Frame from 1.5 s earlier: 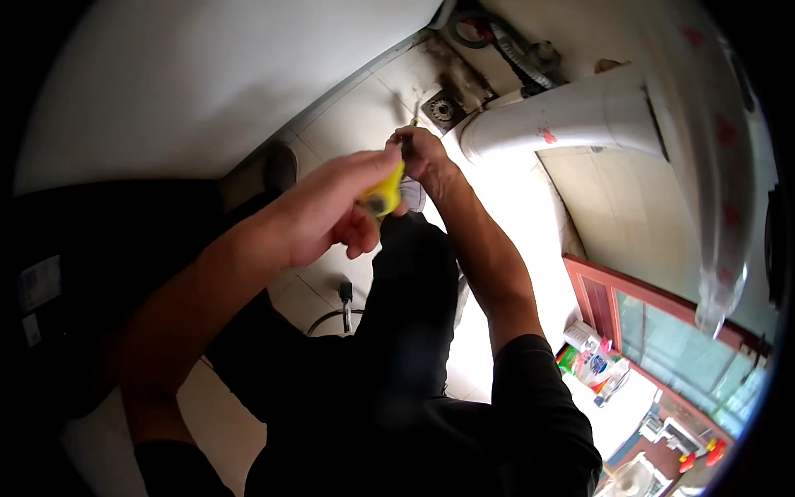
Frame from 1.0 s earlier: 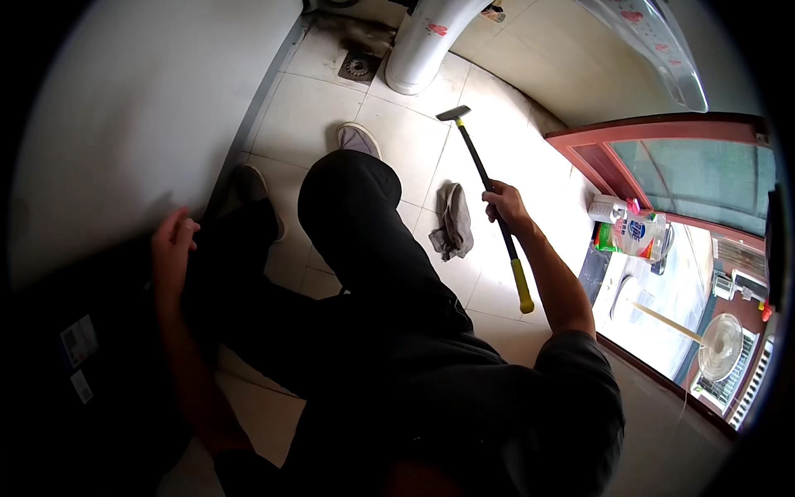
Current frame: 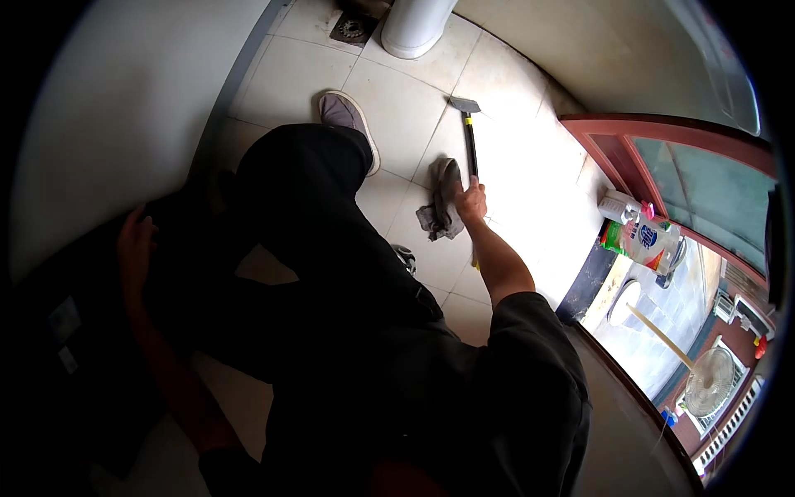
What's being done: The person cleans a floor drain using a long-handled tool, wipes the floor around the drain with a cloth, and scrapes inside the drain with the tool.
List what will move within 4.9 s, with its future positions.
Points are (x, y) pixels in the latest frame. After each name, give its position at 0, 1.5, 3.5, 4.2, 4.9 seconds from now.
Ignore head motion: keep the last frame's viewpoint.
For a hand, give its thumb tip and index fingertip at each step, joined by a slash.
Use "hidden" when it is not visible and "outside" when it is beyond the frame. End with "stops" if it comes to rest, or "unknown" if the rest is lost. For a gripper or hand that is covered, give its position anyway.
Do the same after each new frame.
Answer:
gray cloth: (442, 200) (321, 32) hidden outside outside
left hand: (146, 220)/(143, 211) (181, 161)/(188, 160) (179, 148)/(184, 144) stops
right hand: (457, 188)/(477, 179) (330, 27)/(327, 19) outside outside outside

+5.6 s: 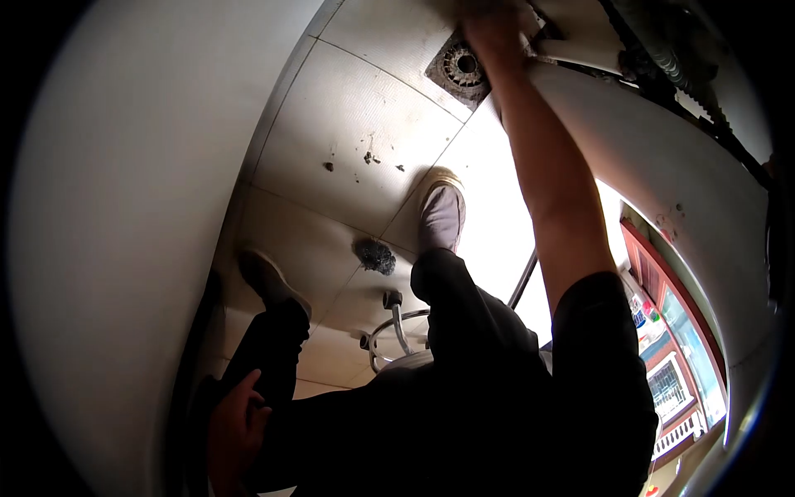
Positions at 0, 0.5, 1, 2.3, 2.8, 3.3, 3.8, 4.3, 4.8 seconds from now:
long-handled black and yellow scraper: (524, 277) (524, 277) (524, 277) (524, 277) (524, 277) (524, 277) (524, 277) (526, 273) (521, 304)
gray cloth: (482, 12) (395, 85) (324, 173) (397, 196) (450, 247) (344, 224) (493, 277) (477, 265) (477, 265)
left hand: (267, 410)/(253, 374) (265, 416)/(253, 380) (287, 421)/(274, 390) (320, 440)/(306, 418) (315, 447)/(306, 424) (316, 446)/(303, 423) (317, 446)/(303, 424) (312, 442)/(304, 418) (331, 454)/(327, 428)
right hand: outside (401, 76)/(406, 52) (349, 143)/(330, 127) (344, 122)/(338, 83) (476, 179)/(467, 150) (361, 197)/(330, 190) (522, 209)/(508, 192) (532, 260)/(543, 252) (511, 283)/(520, 257)

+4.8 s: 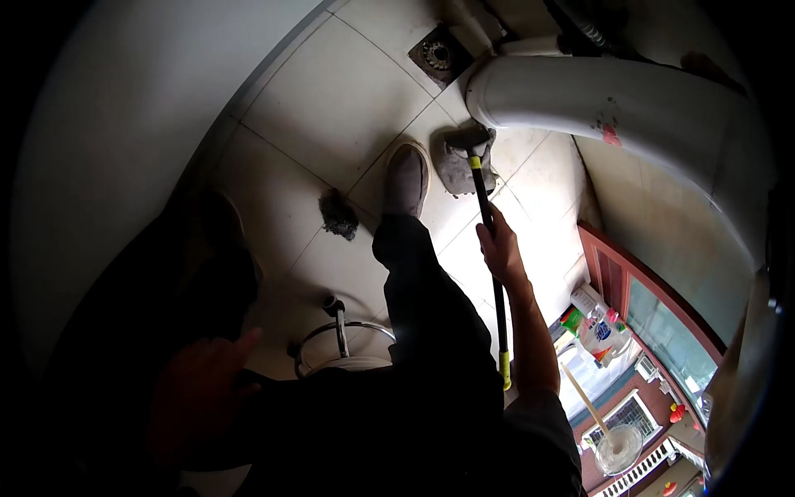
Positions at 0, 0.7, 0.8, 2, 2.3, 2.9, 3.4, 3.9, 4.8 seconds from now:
long-handled black and yellow scraper: (493, 246) (480, 113) (473, 112) (474, 108) (474, 100) (475, 105) (480, 93) (473, 92) (473, 106)
left hand: (249, 397)/(253, 338) (477, 153)/(499, 173) (469, 156)/(488, 170) (472, 134)/(499, 156) (468, 129)/(495, 155) (471, 136)/(497, 159) (475, 127)/(499, 152) (463, 124)/(490, 149) (473, 150)/(496, 174)
right hand: (481, 226)/(489, 201) (490, 38)/(481, 44) (493, 42)/(484, 42) (462, 51)/(464, 56) (465, 47)/(467, 54) (463, 50)/(463, 52) (467, 50)/(464, 52) (466, 50)/(461, 50) (461, 53)/(457, 47)

